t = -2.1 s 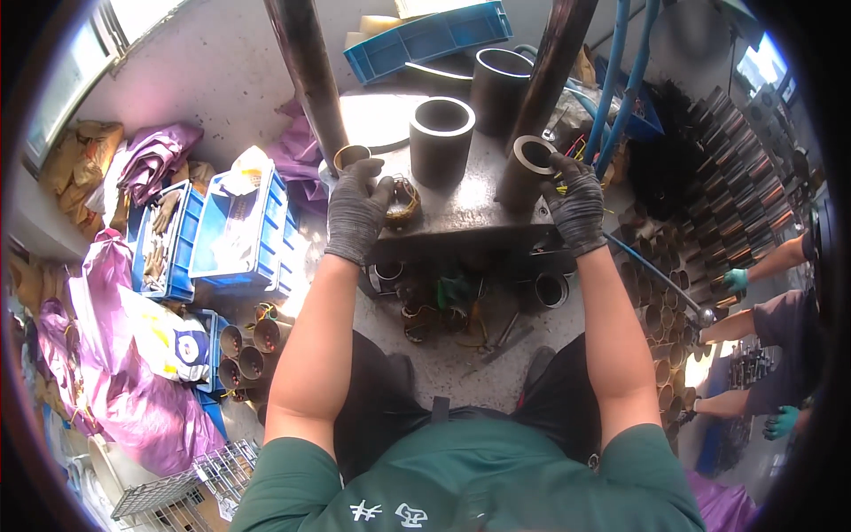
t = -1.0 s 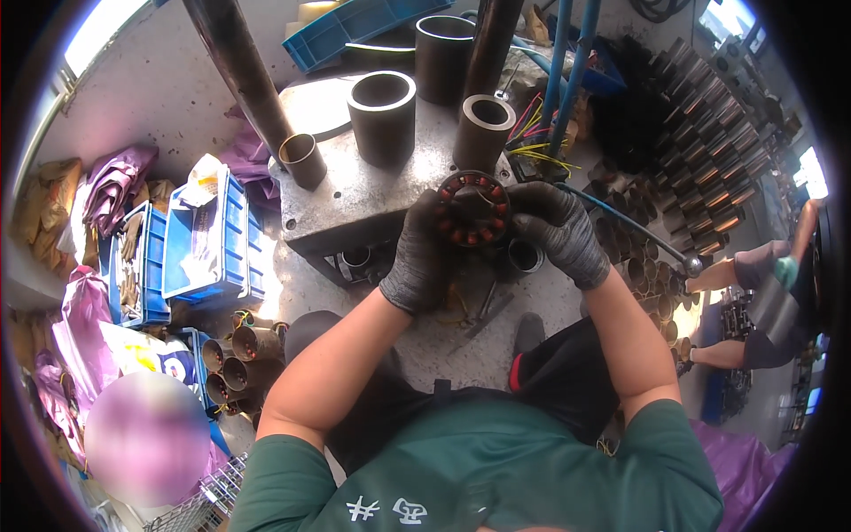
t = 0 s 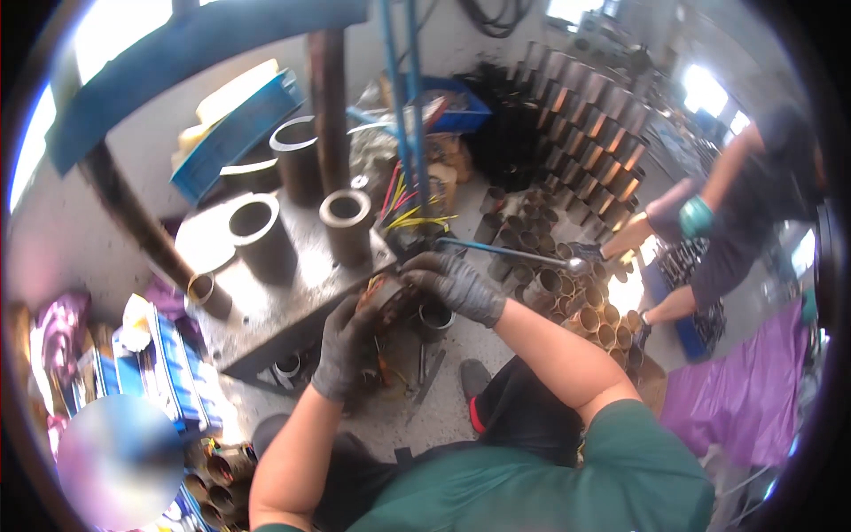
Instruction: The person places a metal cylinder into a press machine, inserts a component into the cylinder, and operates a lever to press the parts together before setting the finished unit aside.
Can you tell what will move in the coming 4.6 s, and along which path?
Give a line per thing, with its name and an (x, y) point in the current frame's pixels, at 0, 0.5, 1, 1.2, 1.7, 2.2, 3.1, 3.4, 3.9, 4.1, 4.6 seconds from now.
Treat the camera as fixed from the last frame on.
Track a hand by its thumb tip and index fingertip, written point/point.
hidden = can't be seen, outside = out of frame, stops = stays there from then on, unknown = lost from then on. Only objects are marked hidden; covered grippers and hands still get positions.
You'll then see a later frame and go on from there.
copper-wound stator with wires: (388, 299) (418, 330) (419, 349) (422, 347) (452, 314) (468, 295) (643, 359) (648, 425) hidden hidden hidden
left hand: (372, 308)/(385, 295) (420, 360)/(418, 348) (427, 370)/(427, 352) (405, 362)/(410, 347) (401, 377)/(405, 364) (412, 388)/(405, 364) (395, 370)/(397, 361) (380, 377)/(382, 367) (362, 380)/(362, 369) (363, 381)/(363, 371) (408, 369)/(405, 353)
right hand: (412, 277)/(404, 272) (411, 314)/(405, 318) (416, 347)/(424, 335) (431, 341)/(429, 330) (462, 306)/(467, 298) (468, 296)/(473, 290) (638, 350)/(641, 345) (655, 423)/(654, 432) (608, 431)/(612, 436) (613, 424)/(615, 428) (646, 315)/(647, 304)

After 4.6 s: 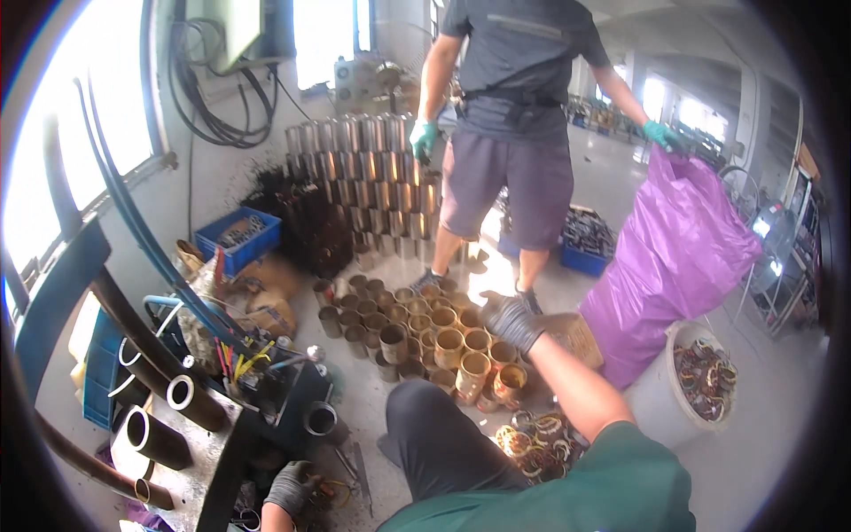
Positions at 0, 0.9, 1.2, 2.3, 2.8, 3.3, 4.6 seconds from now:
left hand: (324, 476)/(316, 465) (329, 471)/(319, 456) (333, 472)/(323, 456) (343, 483)/(335, 464) (344, 482)/(334, 463) (331, 486)/(322, 470) outside
right hand: (490, 309)/(486, 299) (361, 399)/(368, 400) (366, 394)/(372, 395) (375, 353)/(376, 352) (403, 370)/(401, 370) (377, 385)/(375, 383) (363, 390)/(356, 392)

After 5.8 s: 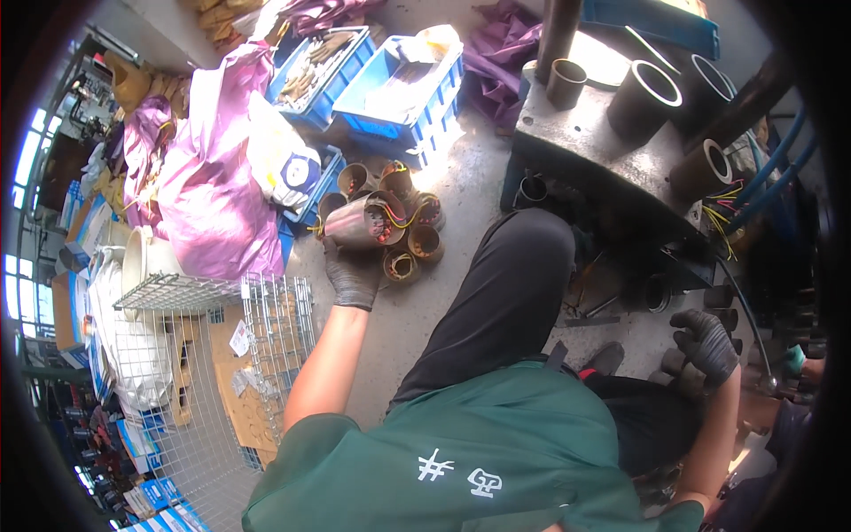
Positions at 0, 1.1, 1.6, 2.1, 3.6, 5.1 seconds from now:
cylindrical metal motor housing: (362, 222) (632, 54) (631, 54) (627, 57) (667, 54) (682, 71)
narrow thick-walled steel tube: (701, 170) (701, 170) (701, 170) (701, 170) (701, 170) outside
blue press lever with ball knob: (753, 326) (753, 326) (753, 326) (753, 326) hidden (755, 297)
left hand: (324, 236)/(358, 216) (679, 60)/(656, 43) (678, 43)/(655, 39) (688, 57)/(670, 45) (716, 121)/(724, 108) (706, 33)/outside
right hand: (679, 340)/(675, 322) (656, 310)/(650, 296) (659, 308)/(652, 291) (659, 316)/(654, 295) unknown

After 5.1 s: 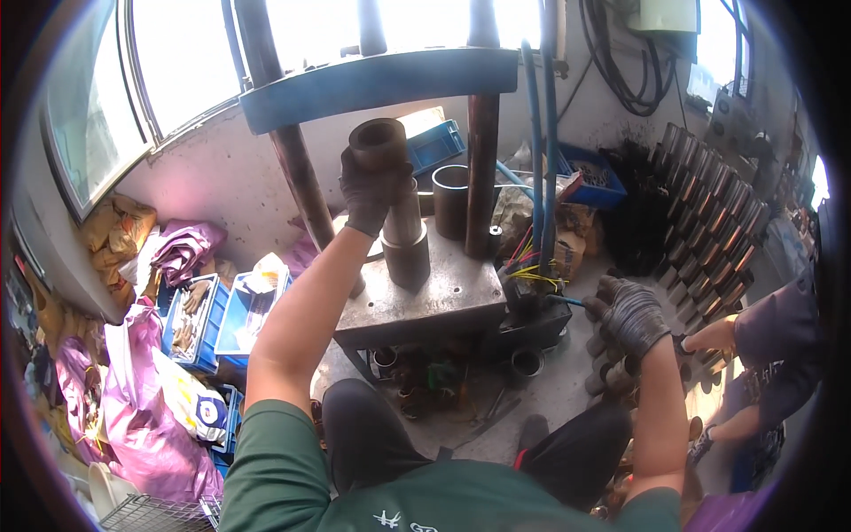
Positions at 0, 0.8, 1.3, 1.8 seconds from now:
narrow thick-walled steel tube: (380, 153) (396, 174) (387, 171) (380, 169)
left hand: (407, 167)/(382, 146) (411, 180)/(395, 159) (410, 162)/(398, 157) (399, 148)/(392, 152)
right hand: (589, 303)/(604, 284) (583, 341)/(593, 327) (575, 350)/(584, 341) (597, 355)/(608, 337)

